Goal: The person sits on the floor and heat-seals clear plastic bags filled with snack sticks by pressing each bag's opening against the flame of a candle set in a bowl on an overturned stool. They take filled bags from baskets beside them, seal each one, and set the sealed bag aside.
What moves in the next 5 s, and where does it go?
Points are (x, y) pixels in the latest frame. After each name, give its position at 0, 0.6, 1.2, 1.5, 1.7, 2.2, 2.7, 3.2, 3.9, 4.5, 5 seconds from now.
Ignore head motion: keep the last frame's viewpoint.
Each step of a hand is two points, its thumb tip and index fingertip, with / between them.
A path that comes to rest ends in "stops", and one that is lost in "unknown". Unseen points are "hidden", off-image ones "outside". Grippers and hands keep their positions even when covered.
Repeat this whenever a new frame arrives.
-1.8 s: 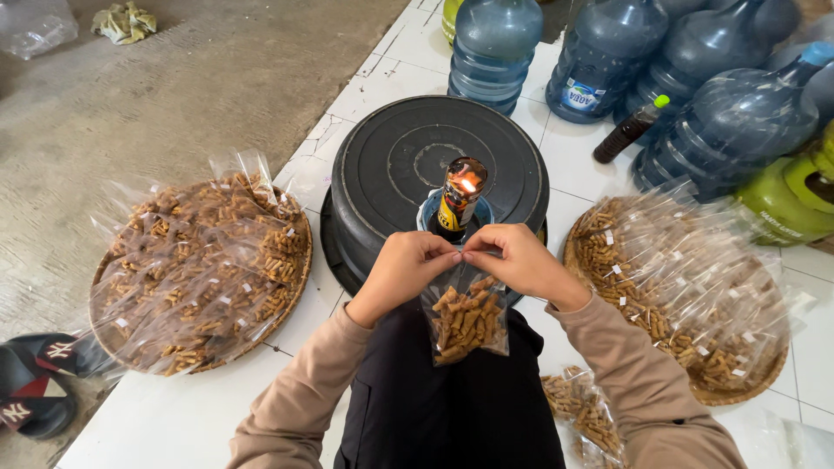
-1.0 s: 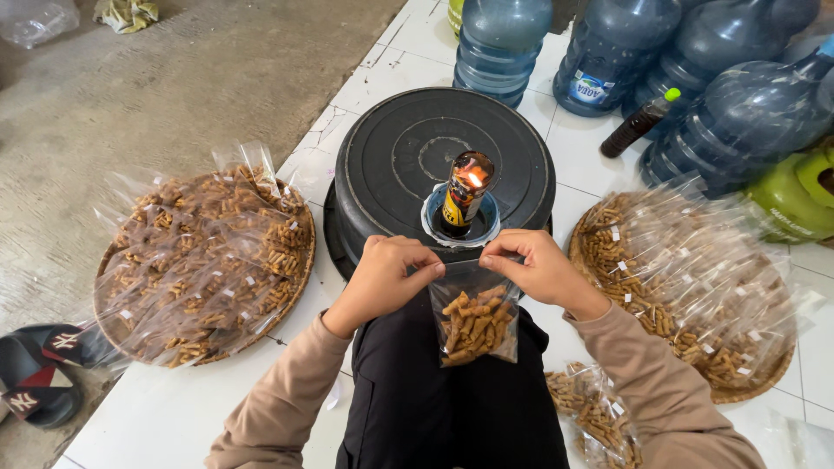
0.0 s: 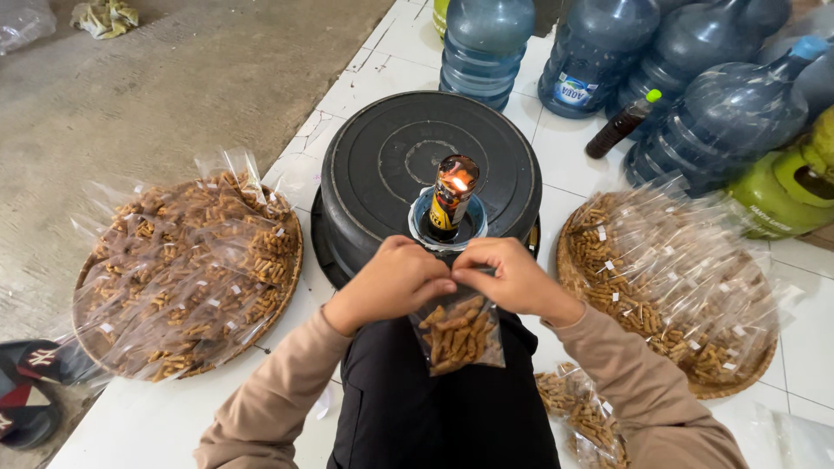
clear plastic bag of snack sticks: (459, 331) (456, 326) (465, 269) (454, 259) (455, 264) (450, 252) (444, 251) (445, 248) (448, 245) stops
left hand: (447, 282)/(439, 283) (459, 282)/(442, 295) (465, 238)/(456, 255) (455, 225)/(452, 240) (453, 229)/(447, 241) (437, 220)/(435, 225) (432, 212)/(430, 217) (433, 210)/(432, 215) (436, 208)/(436, 211) stops
right hand: (462, 273)/(462, 272) (482, 275)/(484, 276) (498, 213)/(492, 232) (490, 219)/(478, 220) (482, 219)/(475, 221) (467, 212)/(465, 214) (463, 211)/(462, 208) (465, 209)/(464, 207) (470, 207)/(470, 206) (475, 204)/(476, 204) (476, 204)/(477, 204)

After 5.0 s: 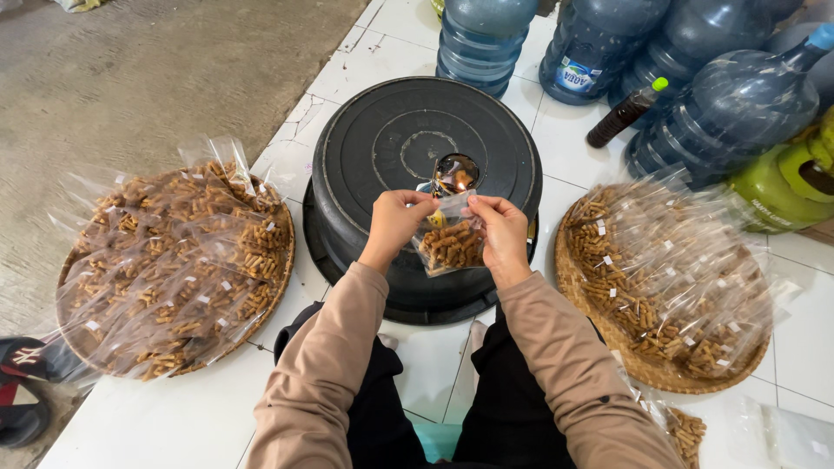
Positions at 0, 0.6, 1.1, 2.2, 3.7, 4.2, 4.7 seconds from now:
clear plastic bag of snack sticks: (451, 240) (449, 239) (454, 238) (462, 233) (466, 231) stops
right hand: (474, 199)/(475, 200) (471, 201)/(471, 200) (479, 198)/(481, 198) (488, 194)/(491, 194) (494, 192)/(496, 191) (498, 190)/(499, 190) (501, 189)/(503, 188)

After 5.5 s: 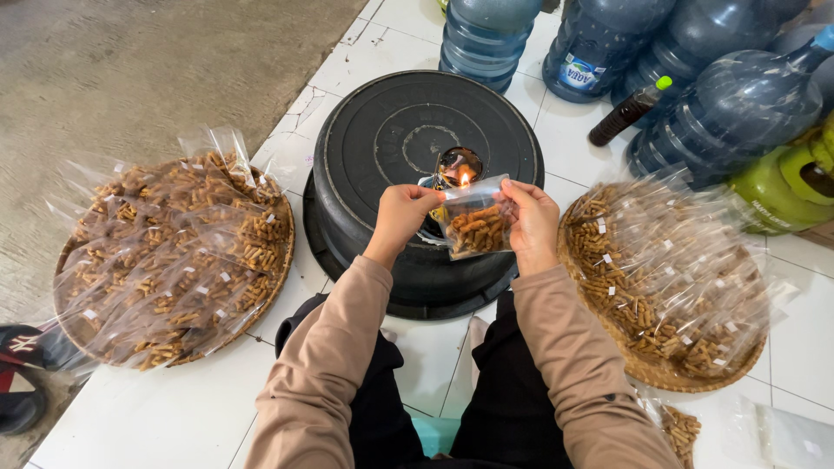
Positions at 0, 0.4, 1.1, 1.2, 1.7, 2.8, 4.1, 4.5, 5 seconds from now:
clear plastic bag of snack sticks: (477, 221) (477, 222) (468, 225) (466, 224) (472, 221) (484, 219) (493, 218) (497, 218) (503, 217)
left hand: (441, 196)/(438, 198) (440, 196)/(438, 199) (431, 201)/(430, 206) (429, 201)/(426, 210) (432, 200)/(431, 204) (442, 198)/(444, 200) (450, 195)/(454, 195) (453, 191)/(457, 194) (461, 191)/(464, 194)
right hand: (508, 183)/(510, 183) (510, 183)/(511, 183) (498, 183)/(500, 184) (496, 183)/(497, 184) (501, 182)/(503, 182) (514, 181)/(517, 180) (527, 181)/(531, 182) (533, 181)/(535, 182) (542, 181)/(543, 182)

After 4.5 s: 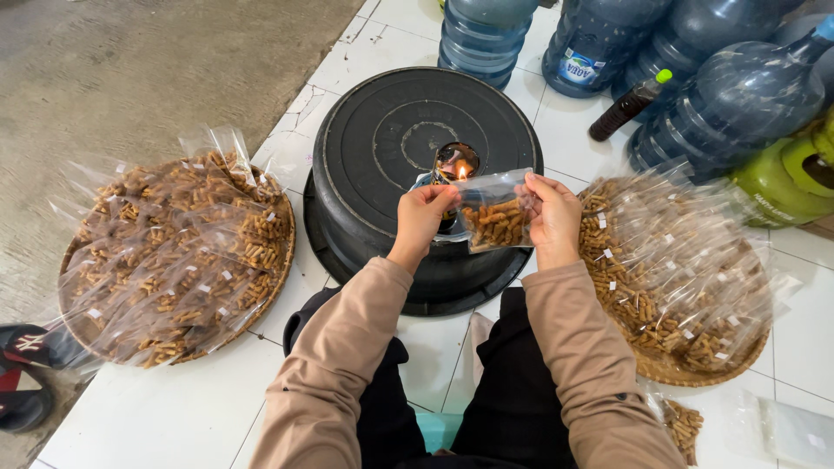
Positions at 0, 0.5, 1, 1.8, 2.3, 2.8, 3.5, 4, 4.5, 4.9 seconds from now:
clear plastic bag of snack sticks: (496, 214) (502, 213) (508, 214) (498, 212) (487, 212) (475, 216) (461, 218) (478, 214) (496, 213) (505, 211)
left hand: (452, 187)/(456, 190) (460, 187)/(463, 190) (464, 188)/(466, 190) (452, 187)/(458, 191) (440, 190)/(446, 192) (428, 193)/(435, 197) (415, 195)/(420, 202) (433, 191)/(439, 195) (452, 187)/(457, 192) (463, 185)/(469, 191)
right hand: (532, 177)/(534, 177) (541, 176)/(543, 177) (545, 176)/(547, 177) (534, 175)/(537, 176) (522, 174)/(525, 174) (509, 173)/(512, 174) (495, 174)/(496, 174) (514, 172)/(517, 172) (534, 171)/(537, 173) (545, 171)/(548, 172)

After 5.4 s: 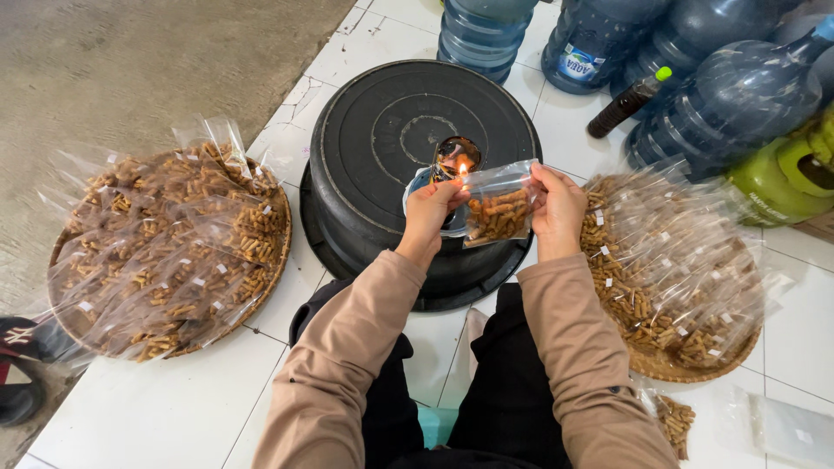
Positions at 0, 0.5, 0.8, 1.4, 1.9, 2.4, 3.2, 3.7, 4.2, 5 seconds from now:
clear plastic bag of snack sticks: (498, 207) (469, 211) (453, 214) (440, 219) (409, 214) (428, 237) (429, 236) (442, 247) (475, 264) (470, 251)
left hand: (455, 183)/(461, 188) (423, 188)/(430, 191) (407, 191)/(414, 196) (392, 196)/(394, 204) (366, 191)/(366, 191) (418, 215)/(414, 218) (385, 214)/(380, 216) (400, 219)/(397, 221) (467, 235)/(455, 214) (457, 226)/(461, 215)
right hand: (538, 167)/(540, 168) (505, 167)/(507, 168) (488, 169)/(489, 170) (469, 173)/(472, 174) (453, 197)/(457, 190) (421, 272)/(446, 208) (475, 242)/(500, 194) (477, 246)/(500, 211) (510, 241)/(524, 203) (498, 231)/(474, 229)

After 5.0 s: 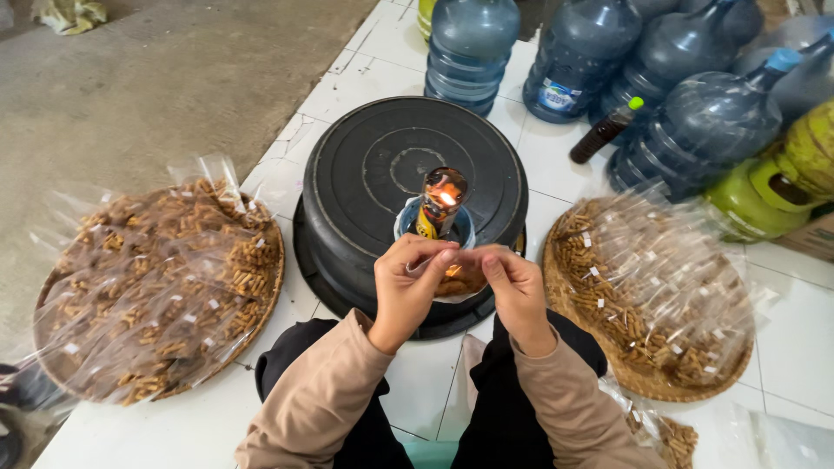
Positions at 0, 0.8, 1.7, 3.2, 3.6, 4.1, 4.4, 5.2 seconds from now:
clear plastic bag of snack sticks: (461, 276) (655, 378) (653, 440) stops
clear plastic bag of snack sticks: hidden hidden (642, 317) (438, 311) (444, 308) (461, 328) (457, 334) (448, 342)
left hand: (448, 252)/(451, 241) (186, 294)/(201, 267) (460, 257)/(485, 257) (381, 316)/(410, 266) (400, 323)/(403, 269) (446, 309)/(432, 284) (450, 309)/(426, 302) (414, 312)/(406, 297)
right hand: (488, 255)/(464, 255) (709, 382)/(678, 381) (623, 293)/(637, 275) (477, 297)/(432, 262) (472, 313)/(433, 264) (484, 287)/(415, 280) (511, 296)/(442, 268) (496, 297)/(502, 282)

